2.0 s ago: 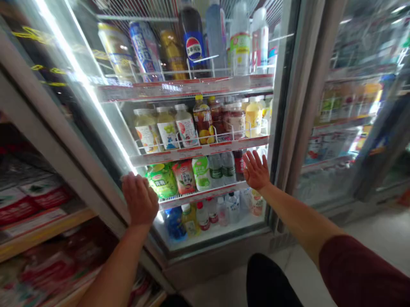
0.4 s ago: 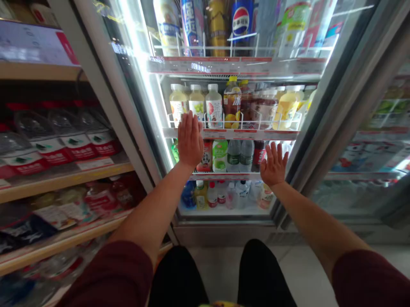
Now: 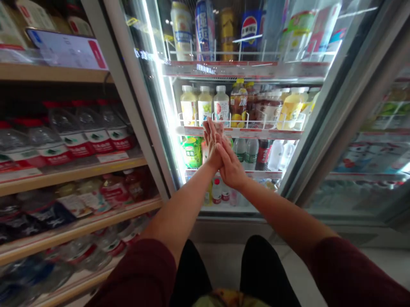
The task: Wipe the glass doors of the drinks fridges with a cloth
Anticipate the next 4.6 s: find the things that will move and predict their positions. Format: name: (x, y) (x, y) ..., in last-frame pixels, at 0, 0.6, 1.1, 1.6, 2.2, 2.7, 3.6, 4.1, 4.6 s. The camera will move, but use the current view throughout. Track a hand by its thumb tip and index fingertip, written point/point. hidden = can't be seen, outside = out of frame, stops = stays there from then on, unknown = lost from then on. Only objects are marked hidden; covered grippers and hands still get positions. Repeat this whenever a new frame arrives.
small beige cleaning cloth: (215, 133) (213, 134) (208, 121) (205, 126) (210, 126) (209, 125) (224, 97) (217, 128) (238, 132)
left hand: (221, 136)/(216, 119) (187, 139)/(179, 122) stops
right hand: (224, 163)/(221, 145) (220, 143)/(211, 133) (211, 129)/(198, 120) (209, 130)/(194, 122) (209, 129)/(196, 125) (214, 134)/(195, 129) (222, 120)/(210, 101) (221, 137)/(208, 123) (240, 143)/(225, 136)

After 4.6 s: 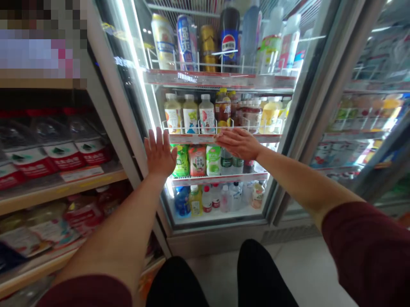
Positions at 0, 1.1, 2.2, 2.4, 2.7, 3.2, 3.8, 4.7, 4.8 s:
small beige cleaning cloth: (225, 138) (266, 129) (243, 117) (240, 92) (215, 115) (189, 121) (187, 147) (160, 147) (160, 151)
left hand: (177, 148)/(166, 131) (178, 147)/(164, 131) (177, 148)/(164, 131) (177, 148)/(164, 131) (177, 148)/(164, 131) (176, 144)/(162, 129) (198, 157)/(202, 148) (177, 154)/(174, 144) (177, 159)/(175, 151)
right hand: (228, 148)/(214, 142) (258, 139)/(263, 121) (239, 128)/(233, 112) (234, 112)/(231, 91) (213, 127)/(200, 115) (184, 137)/(180, 119) (245, 131)/(237, 117) stops

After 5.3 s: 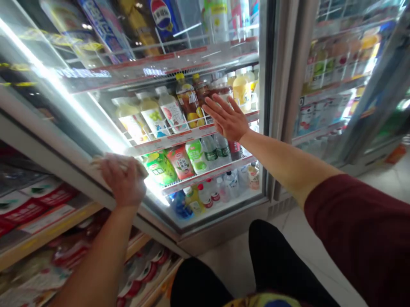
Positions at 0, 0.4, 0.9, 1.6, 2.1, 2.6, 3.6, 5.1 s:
small beige cleaning cloth: (119, 165) (97, 131) (123, 120) (131, 109) (132, 112) (131, 133) (130, 165) (117, 170)
left hand: (145, 167)/(135, 157) (114, 138)/(89, 122) (136, 125)/(130, 113) (163, 129)/(161, 122) (158, 128)/(153, 125) unknown

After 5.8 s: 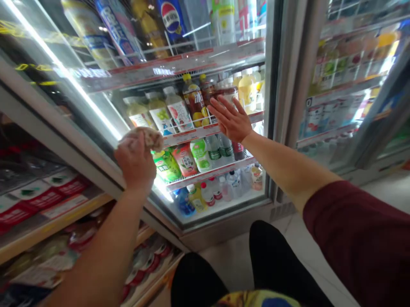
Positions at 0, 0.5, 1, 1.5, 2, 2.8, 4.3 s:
small beige cleaning cloth: (143, 140) (163, 148) (181, 155) (172, 139) (194, 119) (183, 124) (187, 124)
right hand: (220, 121)/(206, 104) (220, 121)/(206, 105) (220, 121)/(207, 107) (176, 161)/(150, 154) (196, 140)/(180, 141) (189, 137)/(169, 136) (193, 131)/(171, 129)

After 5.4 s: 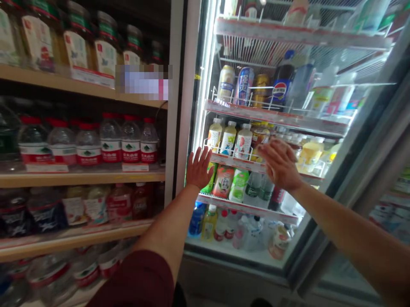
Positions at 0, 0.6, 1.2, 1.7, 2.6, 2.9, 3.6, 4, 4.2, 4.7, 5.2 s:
small beige cleaning cloth: (275, 151) (290, 144) (287, 163) (293, 174) (272, 219) (278, 221) (306, 178) (295, 155) (277, 164) (271, 170) (272, 162)
left hand: (212, 166)/(211, 151) (212, 166)/(210, 150) (212, 166)/(210, 150) (212, 166)/(210, 151) (216, 182)/(219, 208) (210, 182)/(215, 207) (218, 165)/(216, 158) (220, 160)/(215, 143) stops
right hand: (271, 159)/(264, 146) (282, 155)/(276, 141) (281, 171)/(277, 158) (285, 183)/(283, 170) (277, 189)/(268, 215) (288, 191)/(276, 217) (297, 171)/(288, 171) (285, 169)/(284, 155) (275, 171)/(273, 158) (270, 175)/(262, 164) (268, 172)/(265, 160)

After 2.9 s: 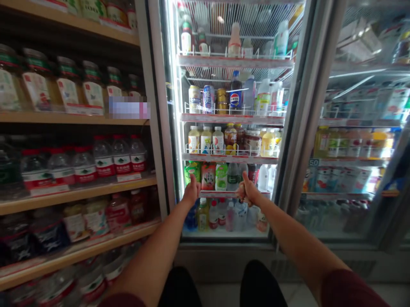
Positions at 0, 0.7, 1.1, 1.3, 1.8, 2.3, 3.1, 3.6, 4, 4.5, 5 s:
small beige cleaning cloth: (242, 192) (258, 159) (249, 144) (239, 153) (236, 158) (235, 152) (229, 133) (229, 136) (229, 133) (230, 125) (230, 125)
left hand: (190, 174)/(198, 192) (195, 161)/(194, 157) (198, 158)/(192, 146) stops
right hand: (245, 169)/(242, 190) (250, 155)/(248, 157) (246, 156)/(242, 146) (239, 158)/(235, 149) (236, 162)/(229, 155) (234, 160)/(228, 151) (229, 142)/(222, 132) (231, 144)/(224, 133) (229, 142)/(222, 132) (228, 136)/(222, 125) (228, 135)/(223, 123)

